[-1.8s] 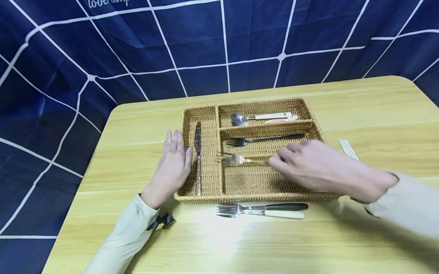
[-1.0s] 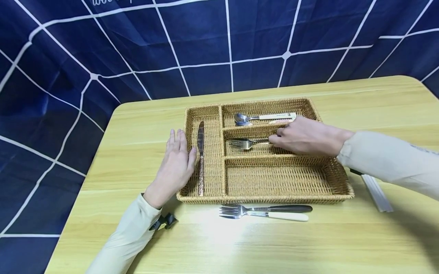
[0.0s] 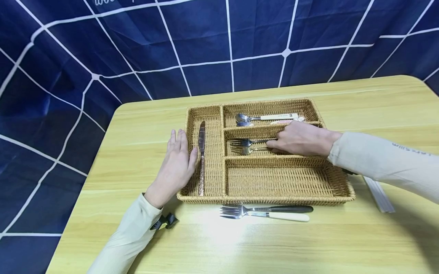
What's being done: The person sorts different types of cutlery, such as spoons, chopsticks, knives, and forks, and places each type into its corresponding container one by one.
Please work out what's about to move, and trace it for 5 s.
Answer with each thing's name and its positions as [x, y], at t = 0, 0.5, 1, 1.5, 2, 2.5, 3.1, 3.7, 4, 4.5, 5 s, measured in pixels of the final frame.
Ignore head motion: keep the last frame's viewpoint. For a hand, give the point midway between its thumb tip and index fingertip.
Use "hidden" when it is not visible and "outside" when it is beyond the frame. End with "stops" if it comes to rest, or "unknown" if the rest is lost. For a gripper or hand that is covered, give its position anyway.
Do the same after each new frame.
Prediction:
fork with cream handle: [265, 215] [265, 215] [265, 215] [265, 215] [265, 215] [266, 217] [265, 221] [259, 228] [261, 225] [277, 202] [279, 191]
right hand: [285, 148] [287, 145] [302, 152] [304, 202] [293, 233] [297, 223] [292, 223] [281, 236] [286, 231] [306, 211] [307, 197]

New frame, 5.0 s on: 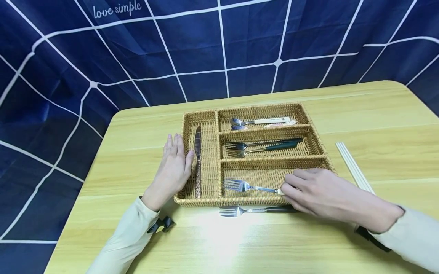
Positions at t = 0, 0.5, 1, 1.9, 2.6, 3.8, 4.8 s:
fork with cream handle: [271, 190] [275, 172] [275, 151] [264, 144] stops
right hand: [297, 195] [302, 178] [302, 157] [285, 146] [285, 146] [292, 206] [287, 223]

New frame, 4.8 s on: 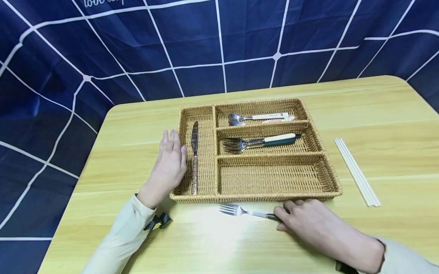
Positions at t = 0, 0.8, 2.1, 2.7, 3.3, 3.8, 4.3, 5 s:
fork with dark gray handle: [263, 215] [258, 226] [267, 192] [269, 184] [269, 173] [269, 164] [268, 153] [264, 141]
right hand: [285, 221] [278, 232] [291, 195] [293, 186] [294, 175] [294, 168] [295, 156] [290, 143]

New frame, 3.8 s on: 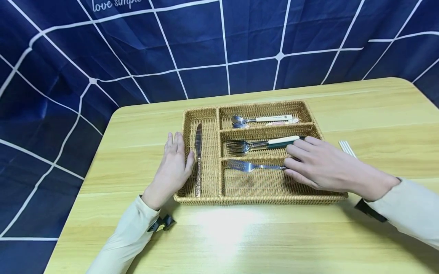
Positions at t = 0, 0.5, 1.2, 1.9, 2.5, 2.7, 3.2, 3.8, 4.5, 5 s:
fork with dark gray handle: [273, 167] [272, 155] [268, 144] [266, 142] stops
white chopstick: [364, 172] [364, 172] [364, 172] [364, 172] [364, 172] [364, 172] [364, 172] [364, 172] [367, 165] [369, 161]
right hand: [298, 170] [300, 158] [294, 145] [285, 142] [287, 140] [286, 138] [328, 130] [384, 180] unknown

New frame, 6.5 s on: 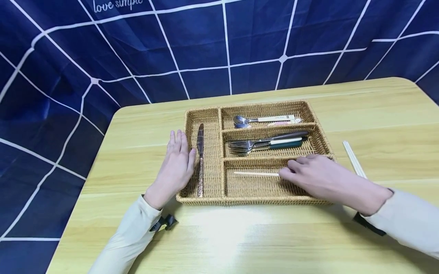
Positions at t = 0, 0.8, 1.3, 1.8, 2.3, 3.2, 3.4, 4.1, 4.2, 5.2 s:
white chopstick: [362, 171] [362, 171] [362, 171] [362, 171] [368, 176] [370, 167] [364, 162] [331, 158] [325, 158] [272, 172]
right hand: [303, 172] [328, 157] [380, 180] [379, 188] [383, 189] [382, 178] [378, 175] [352, 171] [347, 170] [305, 171]

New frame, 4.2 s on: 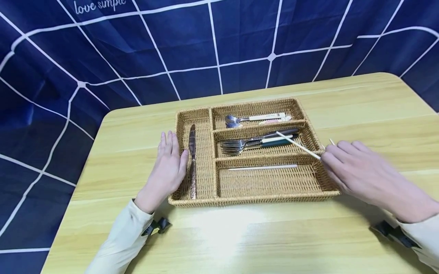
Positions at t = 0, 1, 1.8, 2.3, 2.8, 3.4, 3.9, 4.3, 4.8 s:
white chopstick: [315, 155] [264, 170] stops
white chopstick: [351, 170] [351, 170] [351, 170] [351, 170] [351, 170] [351, 170] [356, 168] [354, 164] [334, 150]
right hand: [336, 166] [296, 168] [291, 170] [286, 170] [339, 160] [364, 174] [367, 176] [367, 171] [351, 163]

